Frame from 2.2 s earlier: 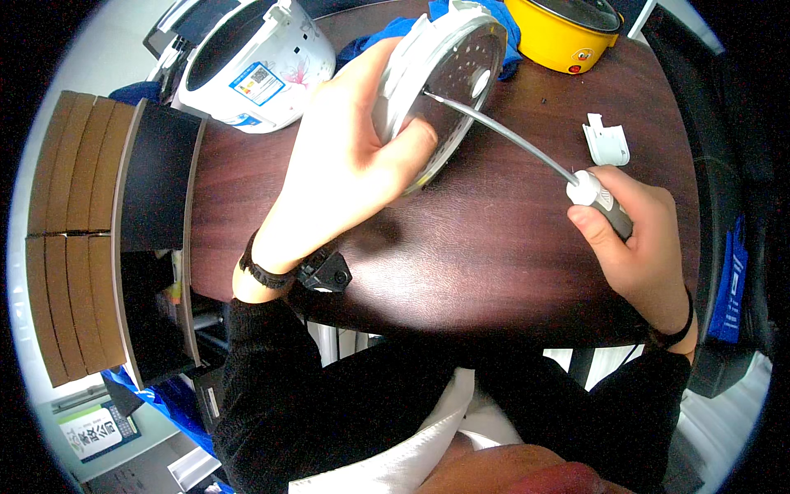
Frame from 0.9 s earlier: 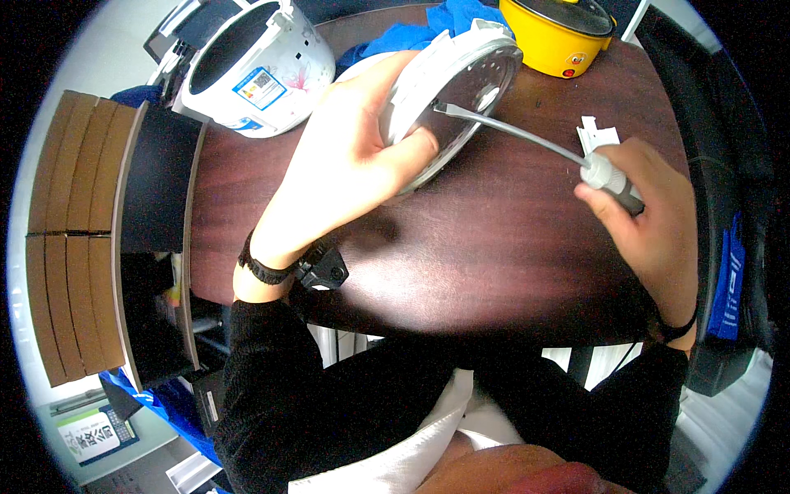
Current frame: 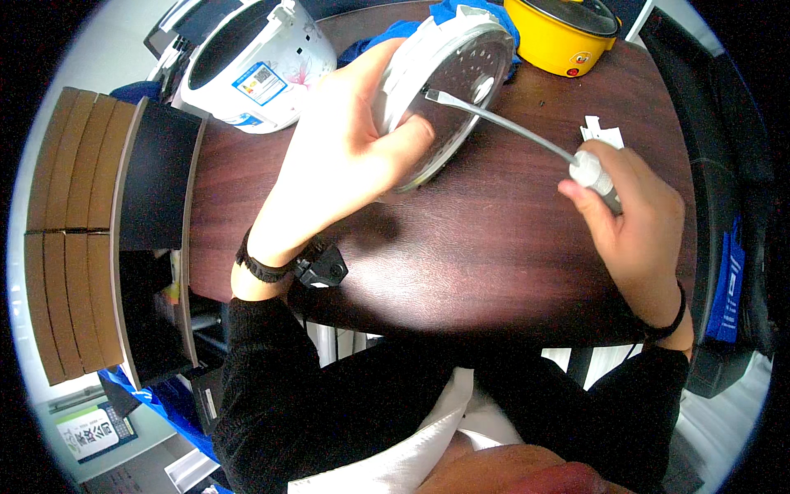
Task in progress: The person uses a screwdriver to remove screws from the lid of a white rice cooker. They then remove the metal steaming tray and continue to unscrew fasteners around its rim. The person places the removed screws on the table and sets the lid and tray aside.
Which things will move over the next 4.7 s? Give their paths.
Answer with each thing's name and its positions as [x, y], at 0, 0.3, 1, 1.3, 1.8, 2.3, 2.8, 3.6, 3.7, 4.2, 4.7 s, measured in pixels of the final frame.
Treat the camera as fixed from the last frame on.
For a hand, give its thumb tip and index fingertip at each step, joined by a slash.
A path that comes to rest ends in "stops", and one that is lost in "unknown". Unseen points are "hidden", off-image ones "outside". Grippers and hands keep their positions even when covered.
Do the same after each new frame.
screwdriver with gray and white handle: [573, 161] [561, 185] [553, 217] [543, 221] [576, 177] [562, 198] [588, 166] [562, 202] [558, 206] [555, 206] [569, 168]
right hand: [568, 183]/[588, 166] [560, 213]/[576, 215] [573, 209]/[560, 286] [552, 231]/[548, 289] [569, 205]/[595, 193] [555, 229]/[582, 233] [583, 193]/[603, 156] [567, 222]/[570, 258] [563, 225]/[567, 262] [560, 224]/[565, 263] [555, 195]/[583, 175]

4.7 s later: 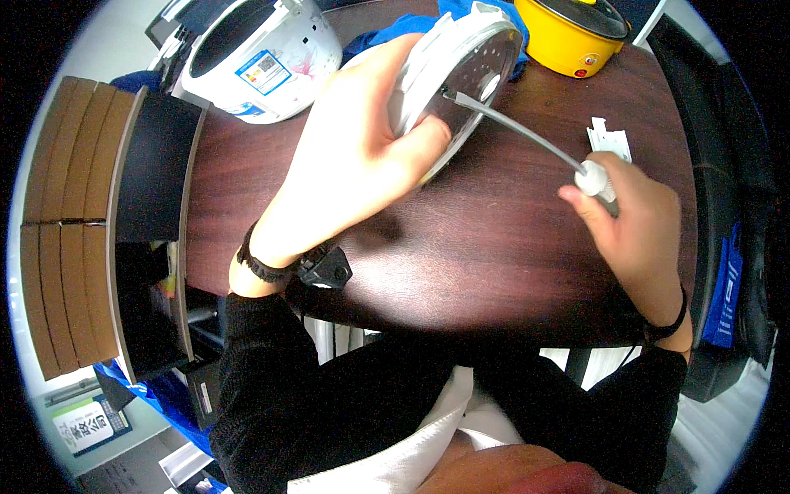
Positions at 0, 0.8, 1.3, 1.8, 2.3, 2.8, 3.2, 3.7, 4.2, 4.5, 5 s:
white rice cooker lid with metal inner plate: [459, 89] [455, 93] [459, 95] [457, 96] [465, 98] [465, 93] [462, 65] [444, 55] [471, 96] [456, 98] [461, 84]
screwdriver with gray and white handle: [578, 168] [592, 171] [557, 204] [553, 206] [595, 162] [612, 171] [664, 149] [674, 155] outside outside [602, 99]
left hand: [433, 123]/[428, 43] [428, 124]/[429, 43] [440, 118]/[433, 36] [446, 119]/[433, 37] [442, 122]/[434, 46] [442, 113]/[440, 48] [442, 113]/[449, 51] [446, 89]/[424, 41] [451, 102]/[440, 49] [422, 162]/[417, 108] [408, 151]/[402, 97]
right hand: [563, 194]/[591, 175] [588, 199]/[594, 215] [564, 217]/[563, 263] [556, 224]/[559, 268] [585, 187]/[613, 160] [621, 204]/[630, 166] [692, 187]/[684, 123] [677, 191]/[693, 137] outside/[520, 7] [501, 0]/outside [631, 109]/[590, 140]

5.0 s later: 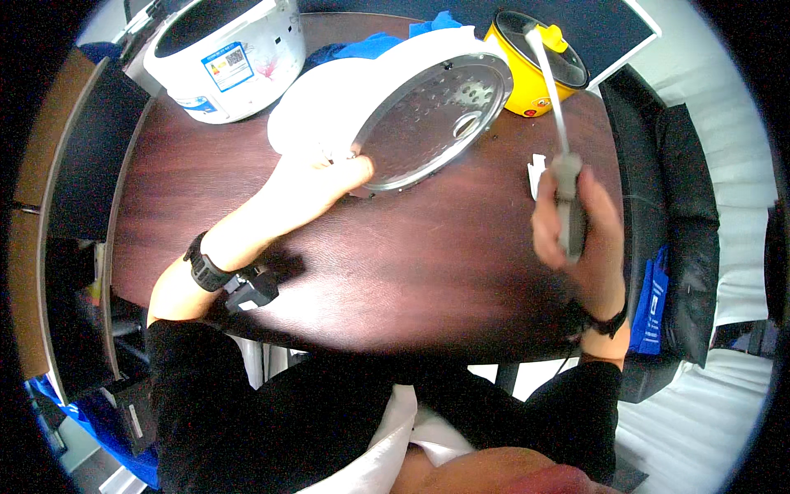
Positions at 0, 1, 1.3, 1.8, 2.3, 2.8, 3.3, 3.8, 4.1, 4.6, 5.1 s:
screwdriver with gray and white handle: [564, 151] [526, 193] [549, 185] [566, 178] [594, 175] [539, 194] [531, 194] [553, 175] [535, 184] [532, 185] [526, 194]
left hand: [364, 173]/[365, 116] [374, 188]/[378, 159] [384, 187]/[378, 169] [379, 184]/[389, 148] [375, 184]/[388, 130] [371, 183]/[380, 145] [375, 191]/[390, 146] [385, 169]/[388, 151] [380, 169]/[377, 164] [372, 183]/[382, 136] [377, 186]/[391, 138]
right hand: [590, 163]/[545, 184] [558, 201]/[517, 237] [563, 202]/[545, 213] [567, 206]/[575, 183] [592, 196]/[576, 197] [570, 199]/[528, 237] [544, 207]/[523, 224] [558, 196]/[554, 194] [560, 195]/[526, 223] [558, 195]/[524, 227] [539, 209]/[519, 237]

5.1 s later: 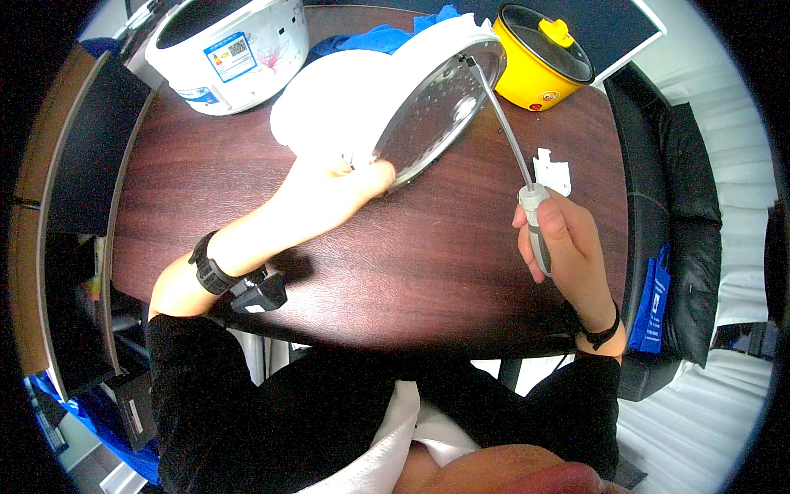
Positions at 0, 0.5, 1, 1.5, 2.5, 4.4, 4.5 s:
screwdriver with gray and white handle: [528, 183] [532, 189] [568, 152] [553, 163] [542, 175] [568, 164] [567, 164]
left hand: [378, 175]/[392, 128] [385, 176]/[398, 130] [387, 176]/[400, 126] [396, 145]/[387, 108] [395, 166]/[393, 128] [400, 162]/[397, 134] [400, 162]/[397, 135]
right hand: [542, 197]/[521, 226] [550, 198]/[523, 233] [561, 181]/[580, 153] [566, 179]/[543, 194] [557, 183]/[538, 207] [575, 177]/[576, 178] [576, 176]/[576, 180]

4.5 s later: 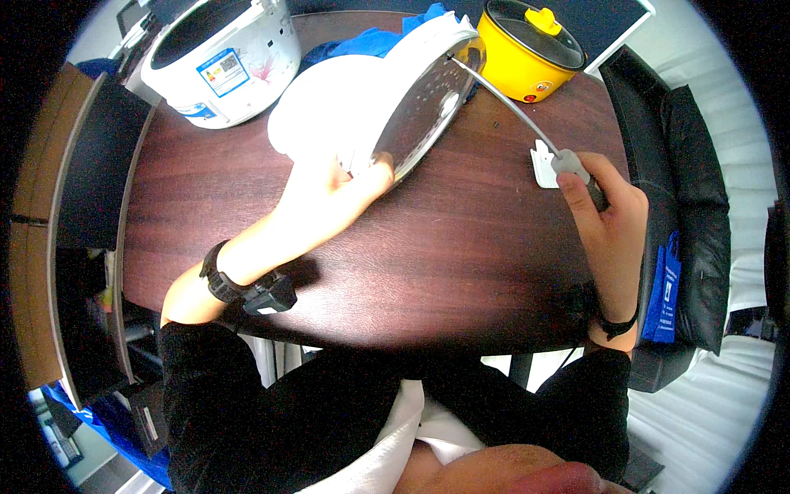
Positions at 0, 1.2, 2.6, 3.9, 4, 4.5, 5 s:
white rice cooker lid with metal inner plate: [422, 105] [412, 103] [399, 97] [396, 105] [400, 106] [395, 109] [377, 139]
screwdriver with gray and white handle: [557, 152] [522, 160] [521, 196] stops
left hand: [391, 162]/[386, 136] [386, 149]/[371, 49] [367, 117]/[349, 38] [376, 117]/[350, 39] [379, 113]/[353, 37] [376, 113]/[348, 37] [351, 156]/[375, 52]
right hand: [567, 164]/[570, 168] [537, 164]/[519, 200] [526, 205]/[540, 193] [527, 113]/[538, 117] [525, 132]/[536, 135] [511, 129]/[524, 130] [487, 87]/[509, 9]

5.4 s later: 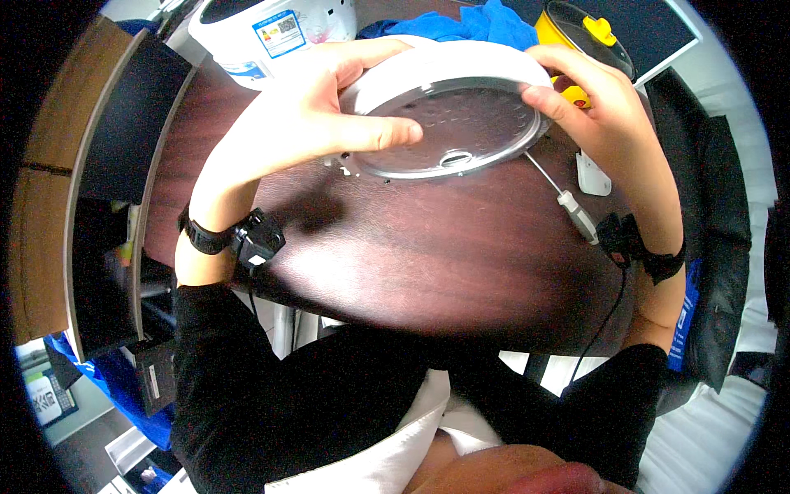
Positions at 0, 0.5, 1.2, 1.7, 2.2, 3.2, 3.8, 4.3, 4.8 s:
white rice cooker lid with metal inner plate: [444, 114] [482, 102] [479, 102] [483, 105] [492, 103] [479, 97] [482, 92] stops
screwdriver with gray and white handle: [563, 196] [563, 196] [604, 177] [574, 189] [584, 197] [604, 161] [576, 190] [609, 150] [580, 190]
left hand: [418, 140]/[429, 73] [430, 108]/[434, 66] [424, 125]/[430, 103] [422, 135]/[435, 98] [442, 161]/[455, 113] [441, 156]/[449, 123] [444, 164]/[454, 131] [439, 158]/[453, 124] [443, 163]/[453, 139]
right hand: [525, 94]/[525, 65] [587, 172]/[598, 149] [606, 197]/[595, 197] [570, 216]/[557, 217] [580, 225]/[566, 223] [606, 186]/[612, 161] [588, 203]/[545, 212] [603, 173]/[615, 146] [593, 202]/[553, 221]

